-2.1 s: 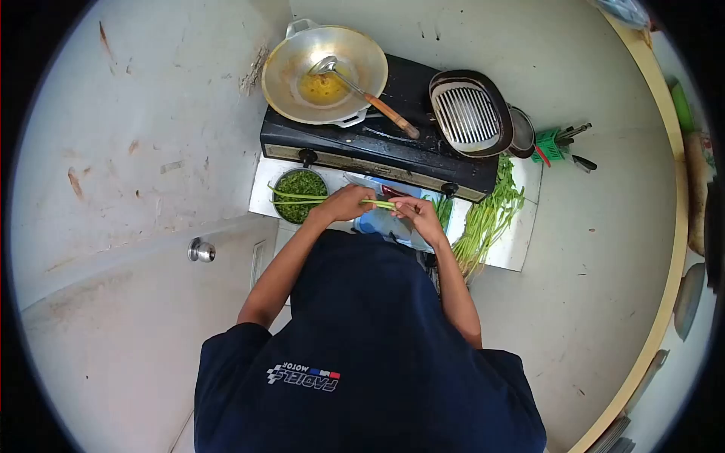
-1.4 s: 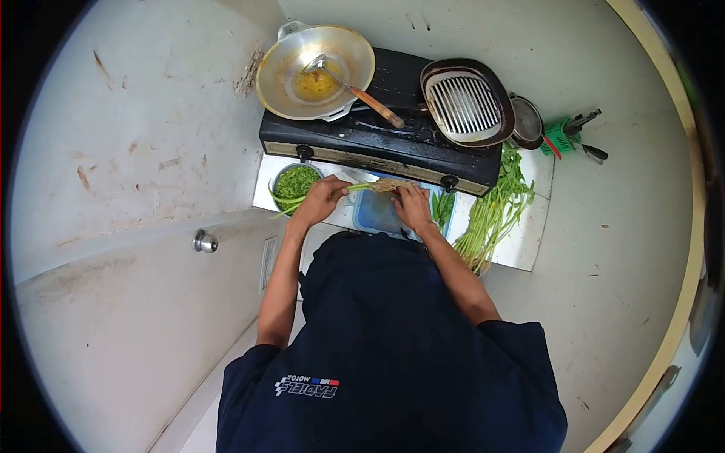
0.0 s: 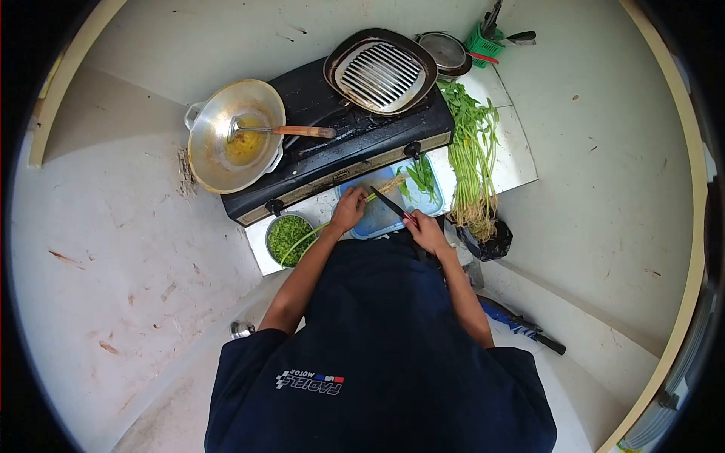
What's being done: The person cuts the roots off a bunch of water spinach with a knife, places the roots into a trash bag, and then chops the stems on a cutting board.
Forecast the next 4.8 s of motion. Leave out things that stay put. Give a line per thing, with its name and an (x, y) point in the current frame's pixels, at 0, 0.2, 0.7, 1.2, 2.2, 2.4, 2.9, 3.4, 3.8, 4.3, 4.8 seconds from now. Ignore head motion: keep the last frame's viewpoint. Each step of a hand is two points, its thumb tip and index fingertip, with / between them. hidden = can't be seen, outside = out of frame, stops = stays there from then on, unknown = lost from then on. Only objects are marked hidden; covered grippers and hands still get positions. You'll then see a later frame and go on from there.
right hand: (405, 220)/(413, 222) (402, 219)/(409, 218) (402, 222)/(410, 223) (398, 224)/(406, 222) (396, 222)/(402, 218) (395, 222)/(401, 218) (392, 219)/(397, 213) (391, 221)/(398, 216) (397, 224)/(405, 221) stops

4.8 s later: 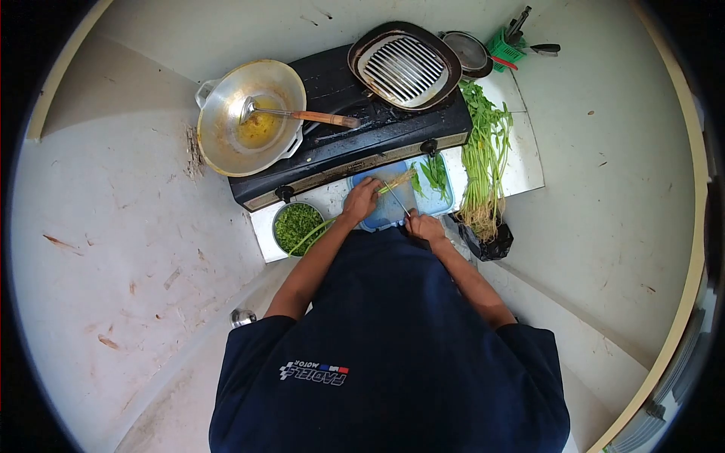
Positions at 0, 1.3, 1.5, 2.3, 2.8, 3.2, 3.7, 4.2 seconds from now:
red-handled kitchen knife: (399, 202) (396, 199) (393, 195) (397, 201) (406, 198) (419, 216) (410, 204) (411, 215)
left hand: (378, 194)/(381, 187) (377, 194)/(379, 188) (378, 194)/(380, 188) (374, 194)/(377, 187) (371, 192)/(372, 184) (390, 192)/(394, 180) (393, 184)/(401, 175) (388, 195)/(394, 187)
right hand: (406, 219)/(415, 215) (402, 215)/(411, 212) (400, 213)/(409, 210) (404, 219)/(411, 214) (411, 215)/(418, 216) (427, 224)/(429, 236) (416, 211)/(421, 227) (417, 225)/(423, 238)

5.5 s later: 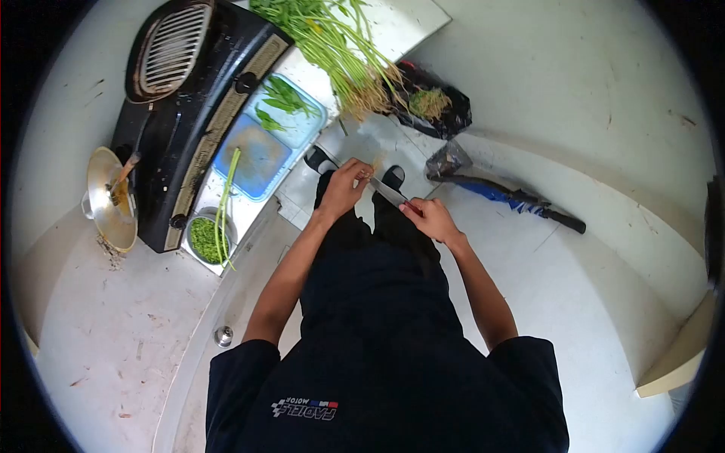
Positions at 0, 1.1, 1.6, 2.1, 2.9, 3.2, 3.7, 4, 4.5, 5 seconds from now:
red-handled kitchen knife: (393, 196) (437, 164) (451, 140) (451, 148) (422, 175) (383, 167) (274, 158) (261, 166) (283, 139) (275, 138)
small bunch of water spinach stems: (224, 206) (224, 206) (224, 206) (224, 206) (224, 206) (224, 206) (223, 208) (229, 205) (239, 197) (241, 194)
water spinach roots: (375, 166) (437, 137) (450, 112) hidden hidden hidden hidden hidden hidden hidden
left hand: (368, 179)/(370, 171) (427, 144)/(434, 140) (442, 115)/(451, 112) (429, 131)/(437, 124) (402, 158)/(407, 147) (349, 170)/(350, 159) (229, 185)/(221, 176) (228, 183)/(217, 170) (246, 172)/(240, 158) (247, 162)/(243, 149)
right hand: (403, 208)/(413, 214) (441, 173)/(444, 182) (454, 150)/(451, 159) (454, 161)/(452, 170) (429, 192)/(426, 202) (395, 185)/(400, 194) (292, 170)/(308, 167) (273, 175)/(291, 167) (293, 150)/(313, 146) (287, 147)/(302, 143)

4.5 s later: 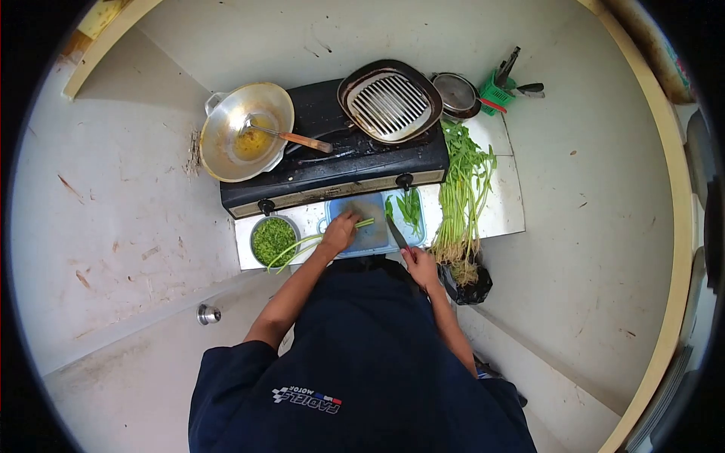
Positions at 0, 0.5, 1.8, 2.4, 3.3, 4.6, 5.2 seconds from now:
red-handled kitchen knife: (399, 237) (394, 231) (387, 224) (386, 224) (354, 235) (343, 235) (341, 233)
small bunch of water spinach stems: (321, 237) (326, 237) (332, 231) (335, 230) stops
left hand: (354, 231)/(359, 219) (362, 226)/(369, 217) (330, 236)/(329, 224) (333, 234)/(334, 227) (330, 234)/(334, 227) stops
right hand: (402, 249)/(410, 255) (398, 244)/(404, 248) (394, 243)/(401, 241) (395, 244)/(403, 241) (359, 250)/(370, 249) (342, 247)/(353, 247) (339, 243)/(350, 246)

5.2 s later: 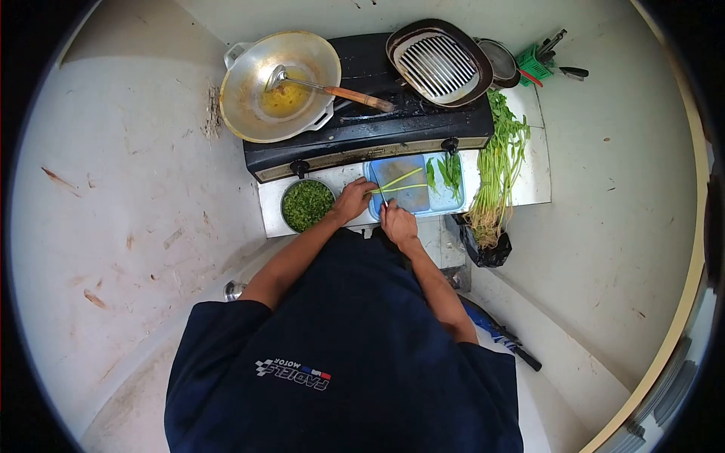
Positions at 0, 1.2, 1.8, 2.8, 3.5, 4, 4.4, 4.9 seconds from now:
red-handled kitchen knife: (383, 196) (384, 194) (420, 181) (432, 177) (430, 176) (427, 199) (391, 206) (391, 208)
small bunch of water spinach stems: (377, 190) (371, 191) (396, 203) (404, 197) (395, 197) stops
left hand: (370, 194)/(376, 188) (370, 194)/(376, 187) (403, 205)/(406, 192) (390, 201)/(388, 197) (378, 200)/(376, 195) stops
right hand: (382, 207)/(392, 210) (384, 209)/(394, 210) (413, 201)/(413, 202) (434, 190)/(439, 191) (433, 189)/(439, 192) (428, 210)/(432, 218) (396, 221)/(405, 224) (394, 225)/(404, 227)

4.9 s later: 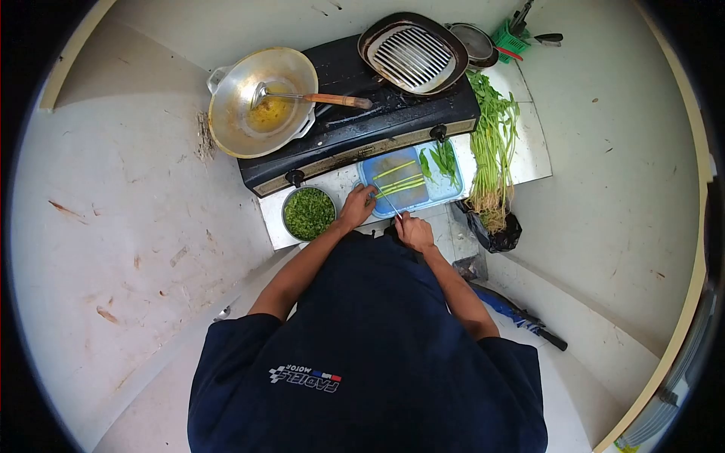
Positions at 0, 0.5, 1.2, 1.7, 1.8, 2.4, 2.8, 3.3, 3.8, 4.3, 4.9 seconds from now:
red-handled kitchen knife: (390, 204) (386, 198) (388, 200) (385, 195) (388, 194) (446, 179) (446, 177) (442, 185) (440, 193) (444, 204) (437, 214)
small bunch of water spinach stems: (392, 190) (391, 191) (391, 190) (402, 181) (402, 181) (407, 181) (406, 182) (407, 181) (401, 184) (406, 182) (408, 182)
left hand: (374, 200)/(376, 193) (373, 200)/(376, 192) (374, 200)/(375, 193) (366, 204)/(365, 200) (365, 205)/(364, 201) (410, 197)/(411, 187) (407, 202)/(408, 189) (406, 198)/(406, 190) (388, 187)/(386, 181) (401, 198)/(403, 187) (402, 197)/(404, 186)
right hand: (395, 220)/(406, 221) (392, 214)/(402, 215) (395, 216)/(405, 217) (391, 209)/(402, 211) (395, 210)/(405, 212) (446, 199)/(449, 206) (447, 197)/(451, 204) (444, 199)/(451, 206) (450, 204)/(456, 204) (454, 214)/(461, 216) (448, 223)/(452, 225)

